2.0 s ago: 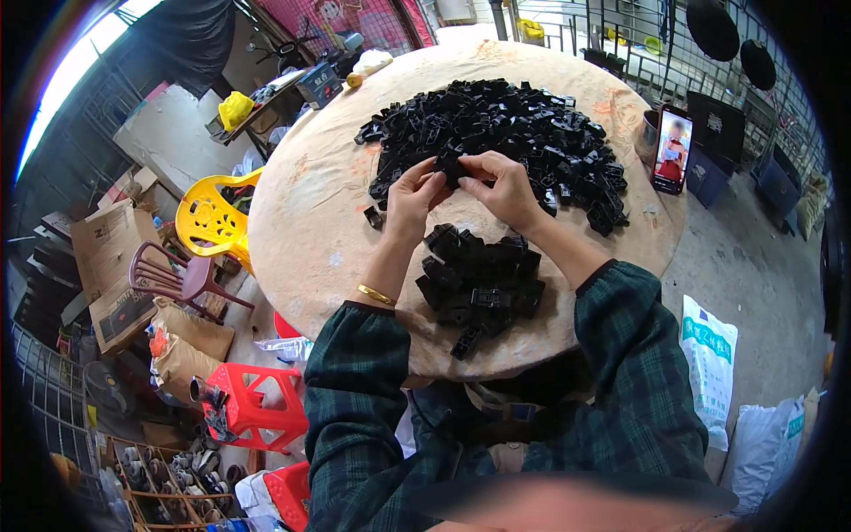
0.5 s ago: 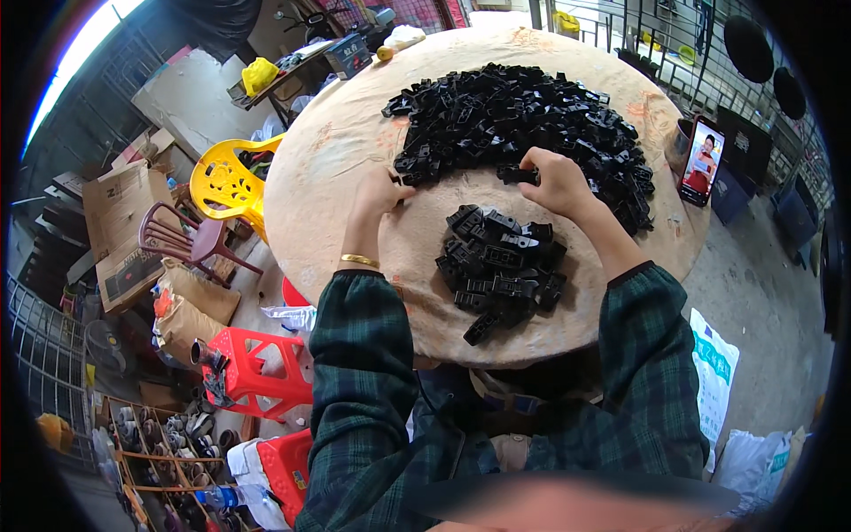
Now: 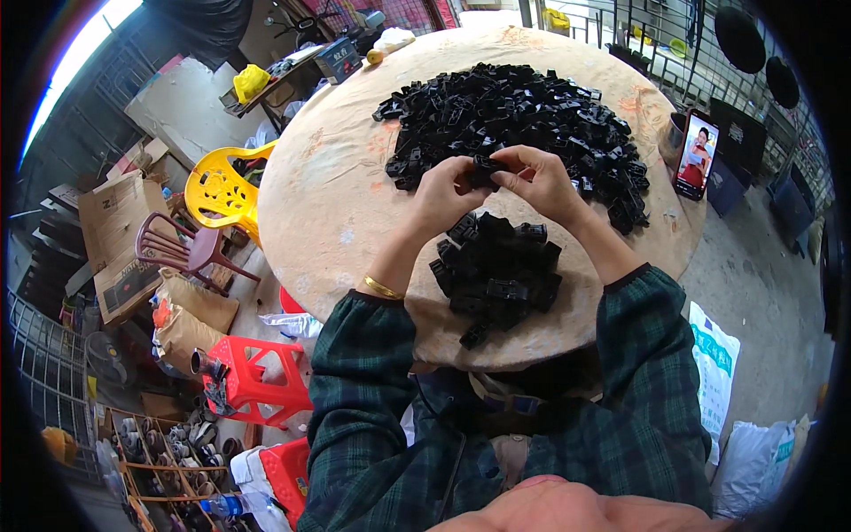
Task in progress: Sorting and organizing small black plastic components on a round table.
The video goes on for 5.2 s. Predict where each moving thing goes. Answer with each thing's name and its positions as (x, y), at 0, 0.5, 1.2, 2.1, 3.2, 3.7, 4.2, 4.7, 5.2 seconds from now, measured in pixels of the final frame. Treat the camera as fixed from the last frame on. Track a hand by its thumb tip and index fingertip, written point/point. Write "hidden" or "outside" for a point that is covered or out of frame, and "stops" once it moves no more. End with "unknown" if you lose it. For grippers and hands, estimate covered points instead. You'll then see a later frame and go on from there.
black plastic clip: hidden hidden hidden (395, 167) (452, 148) (468, 170) (471, 184) (481, 173) hidden
left hand: (479, 191)/(476, 172) (460, 157)/(477, 162) (488, 187)/(492, 172) (400, 167)/(392, 158) (451, 158)/(446, 148) (452, 157)/(471, 162) (459, 156)/(476, 181) (483, 183)/(488, 172) (482, 198)/(490, 182)
right hand: (494, 177)/(491, 160) (497, 183)/(488, 166) (498, 189)/(488, 176) (556, 145)/(553, 134) (510, 157)/(505, 149) (500, 178)/(486, 158) (498, 193)/(476, 174) (509, 170)/(499, 148) (537, 161)/(544, 144)

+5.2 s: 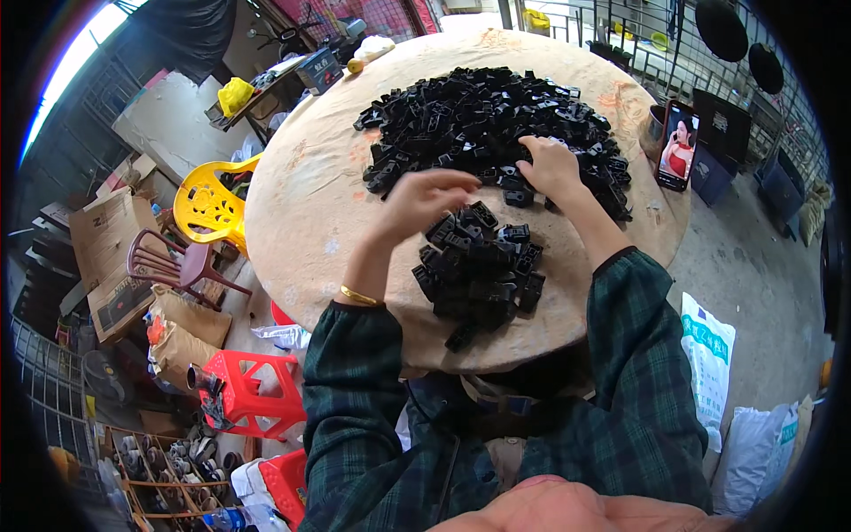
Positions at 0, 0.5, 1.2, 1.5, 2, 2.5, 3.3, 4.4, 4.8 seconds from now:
black plastic clip: hidden hidden hidden (397, 160) (423, 152) (470, 166) (466, 190) (475, 164) hidden
left hand: (462, 202)/(469, 185) (407, 195)/(394, 181) (378, 158)/(374, 157) (403, 168)/(383, 153) (411, 159)/(415, 141) (462, 172)/(464, 146) (459, 165)/(471, 179) (479, 168)/(476, 152) (470, 191)/(474, 169)
right hand: (517, 161)/(524, 145) (510, 146)/(510, 130) (502, 166)/(499, 147) (500, 173)/(497, 157) (494, 173)/(490, 154) (483, 176)/(479, 154) (481, 196)/(467, 178) (480, 181)/(488, 159) (503, 154)/(500, 139)

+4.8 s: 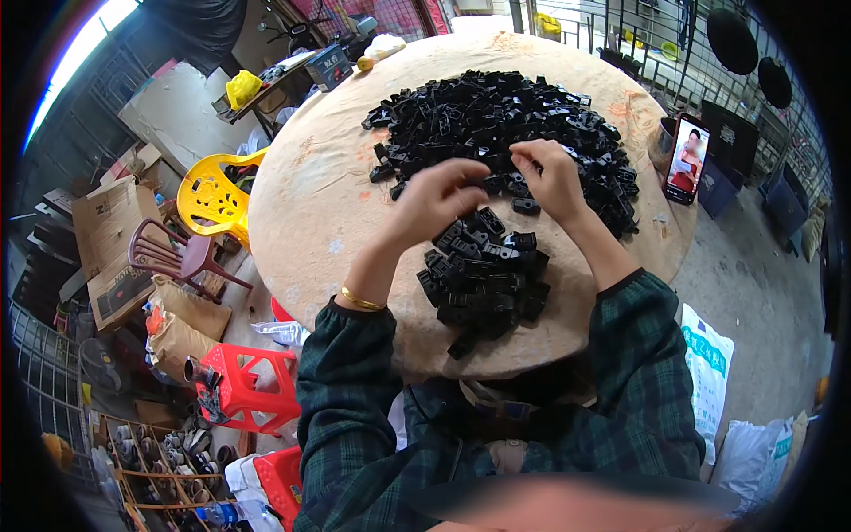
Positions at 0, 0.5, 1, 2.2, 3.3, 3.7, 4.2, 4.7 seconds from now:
black plastic clip: hidden (404, 185) (431, 155) (481, 163) (469, 172) hidden hidden hidden
left hand: (480, 198)/(484, 175) (407, 180)/(399, 171) (438, 164)/(428, 151) (475, 175)/(474, 149) (482, 175)/(477, 162) (492, 205)/(498, 194) (432, 170)/(434, 164) (458, 189)/(473, 175)
right hand: (513, 161)/(511, 145) (498, 200)/(500, 185) (499, 185)/(504, 168) (493, 180)/(494, 163) (485, 190)/(493, 184) (554, 136)/(549, 129) (533, 166)/(540, 154) (524, 158)/(524, 137)

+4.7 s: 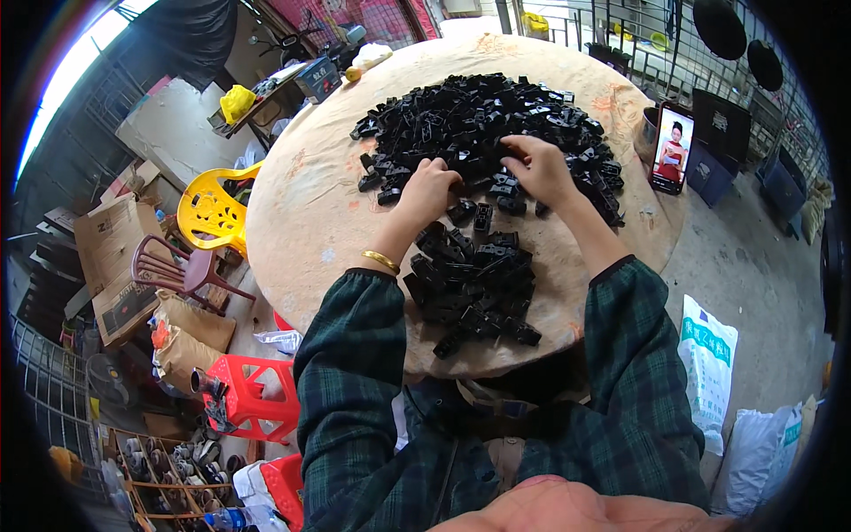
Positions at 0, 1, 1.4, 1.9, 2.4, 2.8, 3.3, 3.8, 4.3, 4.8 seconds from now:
black plastic clip: (456, 188) (452, 188) (454, 183) (470, 184) (475, 239) hidden hidden hidden hidden hidden
black plastic clip: hidden hidden hidden hidden hidden (425, 205) (442, 191) (461, 175) stops
left hand: (443, 194)/(457, 179) (442, 165)/(458, 182) (465, 202)/(467, 195) (458, 178)/(464, 169) (484, 259)/(495, 240) (390, 172)/(391, 166) (435, 186)/(429, 183) (453, 174)/(458, 169) (457, 186)/(466, 165) (472, 189)/(468, 166)
right hand: (504, 159)/(503, 139) (477, 192)/(457, 180) (474, 189)/(460, 167) (470, 191)/(460, 166) (518, 163)/(517, 160) (510, 186)/(517, 166) (519, 183)/(526, 172) (479, 182)/(481, 167) (471, 185)/(473, 173) (477, 173)/(478, 165)

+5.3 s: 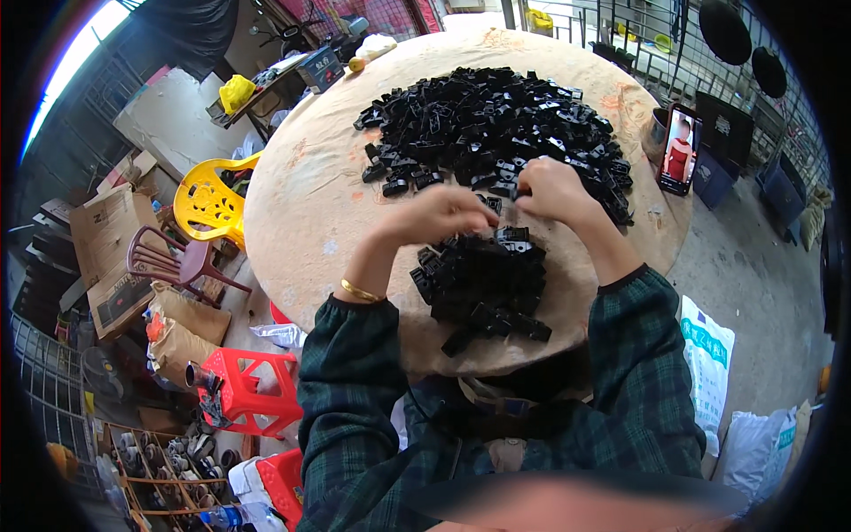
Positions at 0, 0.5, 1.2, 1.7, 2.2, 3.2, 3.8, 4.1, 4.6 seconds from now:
big handful of black plastic clips: (481, 286) (481, 286) (490, 290) (513, 321) (570, 344) hidden hidden hidden hidden
small handful of black plastic clips: hidden hidden (461, 238) (461, 238) (461, 238) (478, 239) (567, 348) hidden hidden
left hand: (485, 231)/(492, 222) (468, 219)/(470, 202) (474, 347)/(453, 250) (509, 355)/(500, 282) (550, 381)/(582, 345) (474, 282)/(467, 197) (551, 378)/(576, 314) (564, 386)/(586, 365) (485, 238)/(479, 226)
right hand: (522, 202)/(523, 189) (530, 186)/(525, 170) (492, 221)/(484, 212) (522, 328)/(511, 283) (583, 379)/(590, 339) (493, 269)/(484, 191) (568, 368)/(567, 301) (579, 387)/(593, 349) (560, 253)/(551, 222)

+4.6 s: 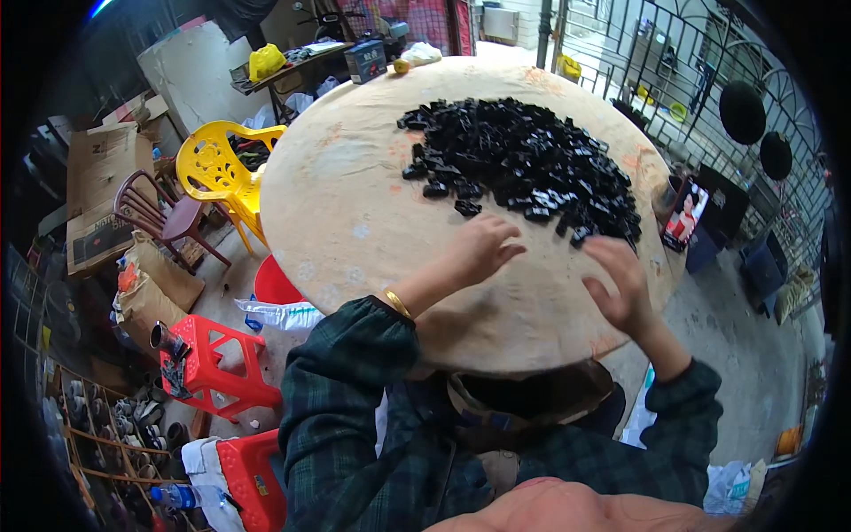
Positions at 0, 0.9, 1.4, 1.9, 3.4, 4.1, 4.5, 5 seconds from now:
large heap of black plastic parts: (524, 157) (535, 164) (520, 170) (536, 187) (582, 185) stops
black plastic clip: hidden hidden hidden hidden (552, 286) (546, 260) (543, 246) (524, 206)
left hand: (521, 255)/(516, 243) (524, 282)/(538, 253) (453, 183)/(419, 158) (507, 237)/(497, 188) (509, 231)/(504, 205) (544, 271)/(563, 246) (538, 256)/(542, 235) (520, 217)/(521, 199)
right hand: (589, 279)/(590, 251) (403, 134)/(411, 121) (453, 182)/(446, 171) (534, 194)/(531, 173) (624, 494)/(473, 496) (555, 304)/(554, 288) (557, 255)/(551, 241) (538, 213)/(531, 195)

